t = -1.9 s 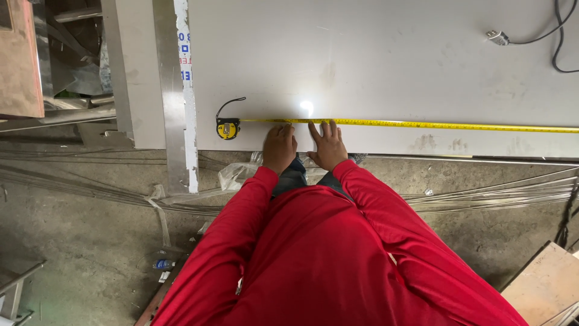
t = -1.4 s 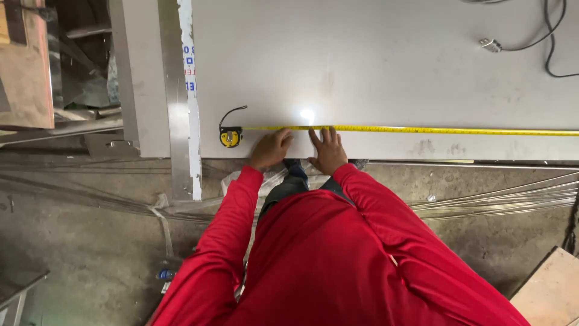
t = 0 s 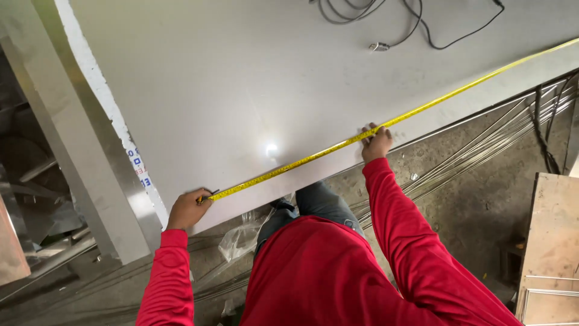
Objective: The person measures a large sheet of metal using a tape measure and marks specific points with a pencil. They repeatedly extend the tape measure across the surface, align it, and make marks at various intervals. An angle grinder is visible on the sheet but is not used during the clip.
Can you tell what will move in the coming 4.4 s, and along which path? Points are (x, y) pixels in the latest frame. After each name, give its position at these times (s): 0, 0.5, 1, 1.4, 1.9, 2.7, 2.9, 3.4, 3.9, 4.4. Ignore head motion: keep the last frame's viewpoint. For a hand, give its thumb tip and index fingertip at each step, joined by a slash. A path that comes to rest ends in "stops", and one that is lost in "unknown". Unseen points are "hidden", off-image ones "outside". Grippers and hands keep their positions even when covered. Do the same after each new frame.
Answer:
yellow and black tape measure: (196, 203) (230, 139) (225, 38) outside outside outside outside outside outside outside
orange pencil: (201, 198) (229, 142) hidden hidden hidden hidden hidden hidden hidden hidden
left hand: (212, 202)/(213, 196) (237, 143)/(241, 139) (224, 59)/(226, 66) outside/(208, 10) outside outside outside outside outside outside
right hand: (385, 125)/(385, 128) (482, 40)/(479, 37) outside outside (336, 31)/(340, 19) (340, 60)/(343, 52) (315, 68)/(320, 42) (294, 58)/(294, 42) (285, 52)/(265, 14) (286, 48)/(266, 10)

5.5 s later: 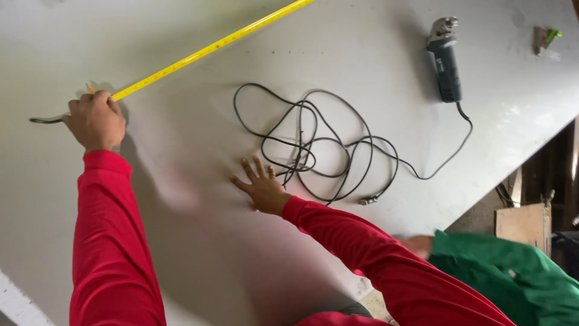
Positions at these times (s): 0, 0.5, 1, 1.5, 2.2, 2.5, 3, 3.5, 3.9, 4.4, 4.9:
yellow and black tape measure: (101, 105) (50, 137) (39, 133) outside outside outside outside outside outside outside outside
orange pencil: (91, 90) (42, 117) (36, 112) outside outside outside outside outside outside (67, 119) (91, 123)
left hand: (107, 101)/(108, 106) (66, 128)/(60, 117) (55, 121)/(52, 116) (5, 135)/outside (22, 137)/outside (70, 115)/(65, 103) (76, 112)/(57, 102) outside outside (70, 120)/(59, 109) (95, 121)/(82, 112)
right hand: (254, 210)/(230, 176) (190, 171)/(183, 156) (140, 124)/(135, 87) (113, 117)/(116, 77) (96, 129)/(101, 91) (104, 128)/(105, 92) (104, 125)/(103, 89) (102, 127)/(105, 89) (103, 128)/(105, 90) (101, 127)/(105, 91) (107, 127)/(105, 92)

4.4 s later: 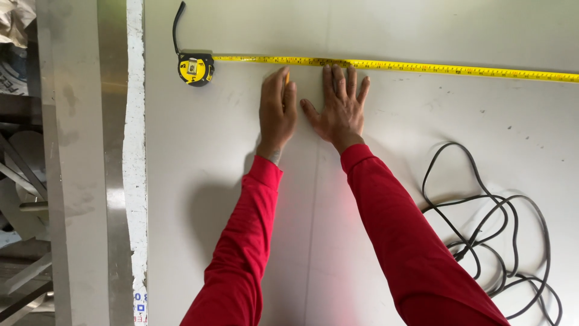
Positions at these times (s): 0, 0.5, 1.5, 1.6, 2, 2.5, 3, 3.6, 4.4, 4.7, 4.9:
orange pencil: (287, 80) (296, 91) (299, 78) (298, 82) (294, 97) (290, 118) (285, 93) (288, 94) (283, 85) (284, 79) (284, 75)
left hand: (290, 83)/(286, 66) (300, 91)/(297, 77) (301, 89)/(300, 75) (301, 89)/(300, 75) (301, 89)/(301, 75) (288, 107)/(290, 122) (288, 94)/(286, 76) stops

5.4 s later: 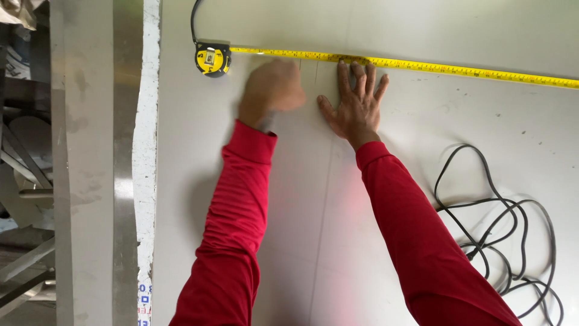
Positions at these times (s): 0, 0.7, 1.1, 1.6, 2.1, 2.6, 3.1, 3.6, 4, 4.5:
yellow and black tape measure: (213, 60) (213, 60) (213, 60) (213, 60) (216, 85) (234, 314) outside outside outside outside
orange pencil: (297, 70) (294, 72) (294, 73) (256, 65) (213, 57) (229, 281) hidden hidden hidden outside
left hand: (286, 89)/(286, 90) (294, 77)/(294, 65) (294, 77)/(294, 66) (293, 76)/(276, 93) (236, 86)/(226, 67) (250, 308)/(243, 298) outside outside outside outside
right hand: (320, 97)/(344, 63) (320, 98)/(341, 65) (320, 98)/(341, 64) (322, 100)/(345, 66) (326, 105)/(346, 70) (460, 215)/(459, 212) outside outside outside outside

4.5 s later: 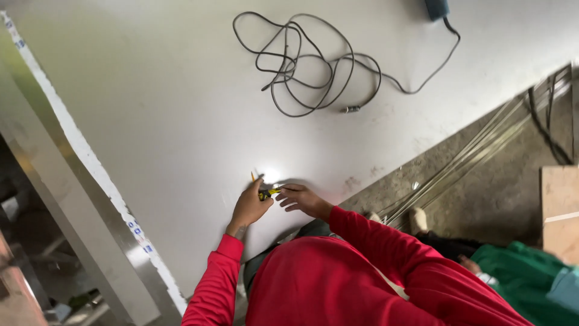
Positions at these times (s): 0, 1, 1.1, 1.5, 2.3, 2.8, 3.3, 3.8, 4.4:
yellow and black tape measure: (265, 194) (266, 247) (268, 252) (265, 258) (239, 190) (218, 151) stops
orange pencil: (253, 178) (280, 238) (282, 244) (279, 248) (255, 187) (235, 147) (232, 146) (224, 151) (265, 250)
left hand: (272, 198)/(263, 179) (267, 252)/(290, 242) (273, 256)/(295, 245) (269, 263)/(290, 253) (238, 204)/(252, 192) (222, 164)/(233, 152) (222, 160)/(225, 152) (230, 165)/(232, 153) (269, 251)/(275, 245)
right hand: (280, 189)/(277, 190) (280, 231)/(272, 252) (284, 235)/(271, 246) (278, 240)/(264, 245) (270, 233)/(275, 234) (284, 239)/(288, 238) stops

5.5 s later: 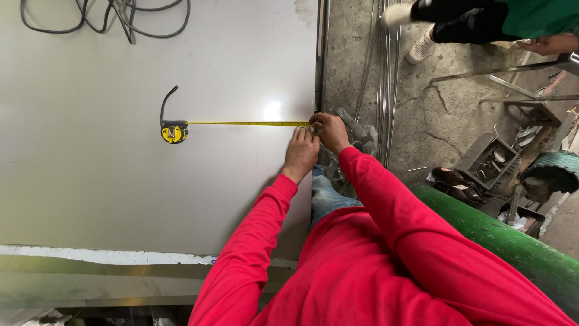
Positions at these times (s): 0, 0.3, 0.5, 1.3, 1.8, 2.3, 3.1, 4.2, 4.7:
orange pencil: (313, 132) (302, 142) (293, 149) (295, 133) hidden hidden (296, 147) (295, 141) (288, 141)
left hand: (315, 142)/(314, 136) (313, 152)/(310, 156) (299, 146)/(297, 134) (300, 143)/(298, 132) (300, 142)/(300, 132) (306, 158)/(307, 158) (303, 151)/(302, 138) (309, 150)/(304, 140) (298, 150)/(294, 144)

